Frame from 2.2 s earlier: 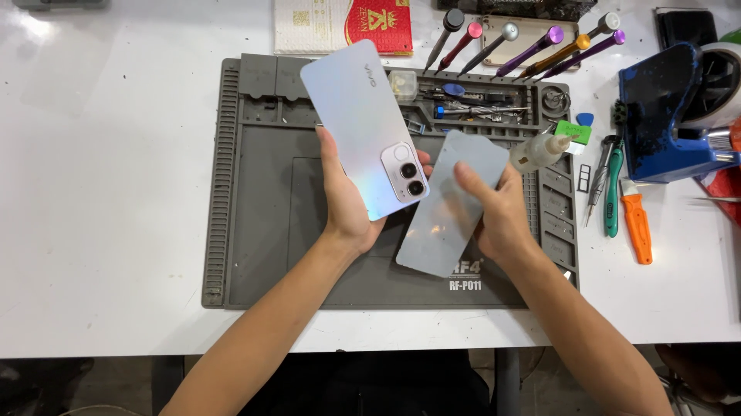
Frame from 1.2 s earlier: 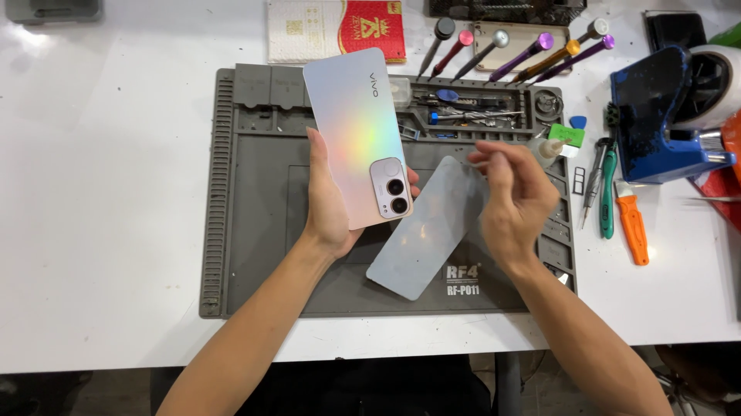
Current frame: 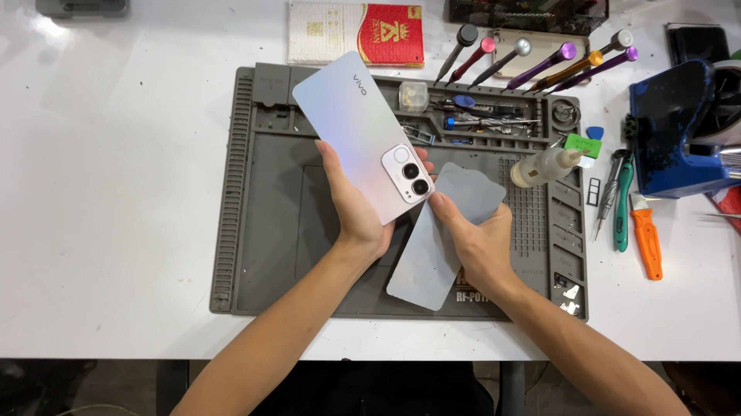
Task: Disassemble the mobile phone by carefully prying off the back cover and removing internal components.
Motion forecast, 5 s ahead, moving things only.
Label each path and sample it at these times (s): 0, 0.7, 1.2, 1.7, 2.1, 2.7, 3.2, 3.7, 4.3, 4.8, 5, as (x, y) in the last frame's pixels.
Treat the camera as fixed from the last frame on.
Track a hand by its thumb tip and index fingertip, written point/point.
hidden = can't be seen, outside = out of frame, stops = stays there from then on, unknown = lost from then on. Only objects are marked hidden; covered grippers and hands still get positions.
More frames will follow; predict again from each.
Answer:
vivo smartphone body: (364, 139) (365, 141) (358, 144) (374, 133) (379, 138) (377, 143) (373, 143) (389, 135) (367, 135) (381, 129) (384, 125)
iridescent phone back cover with gray inner side: (364, 139) (365, 141) (358, 144) (374, 133) (379, 138) (377, 143) (373, 143) (389, 135) (367, 135) (381, 129) (384, 125)
translucent gray plastic prying sheet: (442, 237) (433, 246) (432, 251) (474, 262) (474, 273) (479, 277) (465, 281) (443, 293) (432, 274) (442, 263) (444, 261)
left hand: (322, 144)/(392, 134) (324, 145)/(391, 133) (317, 152)/(386, 137) (327, 133)/(412, 138) (331, 134)/(421, 149) (330, 140)/(421, 159) (326, 147)/(418, 161) (343, 146)/(441, 162) (325, 147)/(416, 140) (340, 153)/(429, 135) (352, 144)/(434, 129)
right hand: (428, 187)/(442, 206) (436, 182)/(439, 193) (431, 186)/(433, 201) (449, 186)/(447, 198) (433, 206)/(437, 214) (429, 214)/(437, 227) (411, 219)/(423, 233) (404, 228)/(422, 242) (420, 213)/(429, 233) (428, 196)/(427, 207) (430, 195)/(428, 206)

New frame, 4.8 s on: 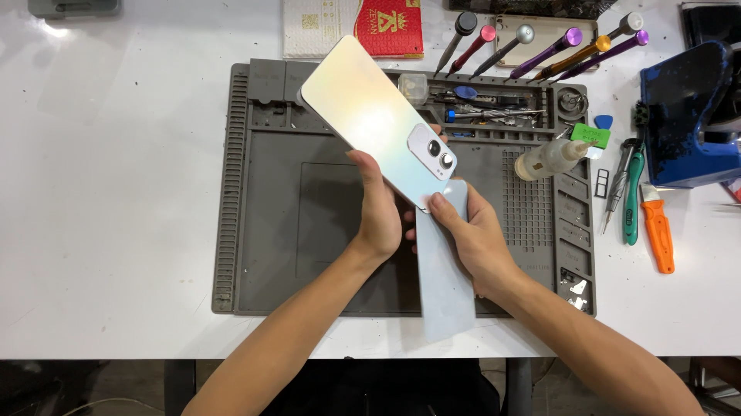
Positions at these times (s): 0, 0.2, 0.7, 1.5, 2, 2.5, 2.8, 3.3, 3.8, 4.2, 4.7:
vivo smartphone body: (379, 124) (382, 119) (384, 175) (420, 179) (430, 184) (430, 188) (430, 189) (430, 190) (431, 196) (411, 197) (402, 202)
iridescent phone back cover with gray inner side: (379, 124) (382, 119) (384, 175) (420, 179) (428, 182) (426, 185) (423, 184) (424, 185) (428, 193) (406, 190) (396, 190)
translucent gray plastic prying sheet: (443, 260) (449, 256) (494, 233) (471, 226) (475, 219) (475, 219) (483, 220) (484, 219) (493, 222) (509, 240) (529, 254)
left hand: (337, 150)/(428, 128) (348, 140)/(433, 123) (244, 85)/(368, 129) (386, 152)/(412, 147) (463, 240)/(400, 117) (443, 209)/(406, 117) (439, 208)/(413, 122) (440, 210)/(415, 124) (451, 215)/(419, 135) (429, 206)/(401, 134) (417, 198)/(407, 144)
right hand: (429, 191)/(428, 202) (431, 190)/(429, 201) (468, 185)/(481, 184) (470, 173)/(479, 170) (475, 179)/(477, 168) (468, 184)/(473, 177) (469, 182)/(470, 161) (470, 183)/(476, 159) (477, 180)/(496, 154) (484, 197)/(498, 160) (461, 199)/(502, 124)

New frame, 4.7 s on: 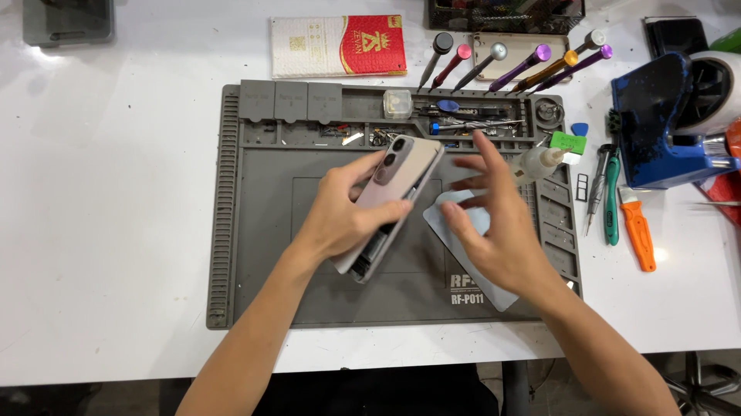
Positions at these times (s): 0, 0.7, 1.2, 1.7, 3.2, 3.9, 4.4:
vivo smartphone body: (391, 210) (417, 218) (425, 225) (432, 230) stops
iridescent phone back cover with gray inner side: (384, 199) (413, 215) (421, 222) (426, 227) (368, 216) (372, 222) (359, 216)
left hand: (405, 206)/(394, 155) (431, 240)/(403, 158) (442, 250)/(410, 164) (449, 256)/(413, 167) (385, 185)/(382, 185) (400, 197)/(388, 186) (384, 197)/(380, 179)
right hand: (447, 205)/(481, 133) (424, 204)/(443, 146) (426, 204)/(457, 159) (440, 192)/(464, 159) (436, 209)/(451, 137) (435, 214)/(445, 155) (434, 216)/(440, 153)

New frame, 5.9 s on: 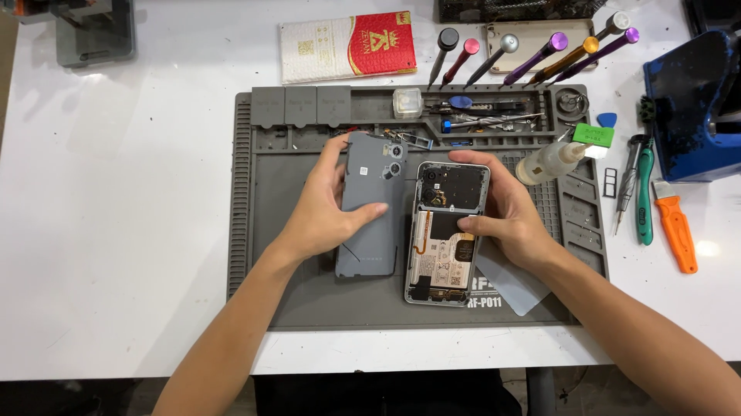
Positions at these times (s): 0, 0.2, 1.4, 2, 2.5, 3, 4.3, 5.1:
iridescent phone back cover with gray inner side: (372, 205) (373, 215) (359, 215) stops
left hand: (383, 207)/(366, 136) (349, 157)/(360, 151) (408, 265)/(419, 264) (413, 263)/(409, 266) (421, 250)/(410, 255) (389, 201)/(388, 215) (406, 252)/(394, 248) (369, 194)/(400, 201)

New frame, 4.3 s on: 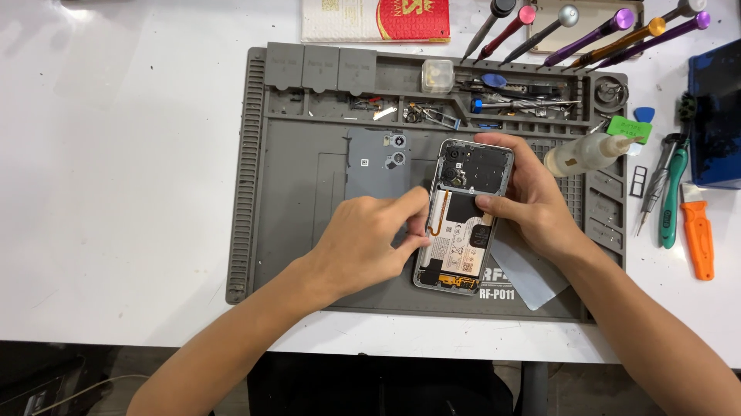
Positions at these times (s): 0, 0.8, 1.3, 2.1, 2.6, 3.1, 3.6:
left hand: (423, 237)/(413, 232) (392, 172)/(425, 183) (440, 234)/(439, 215) (428, 200)/(426, 207) (406, 153)/(405, 166) (423, 202)/(436, 208) (402, 168)/(389, 177)

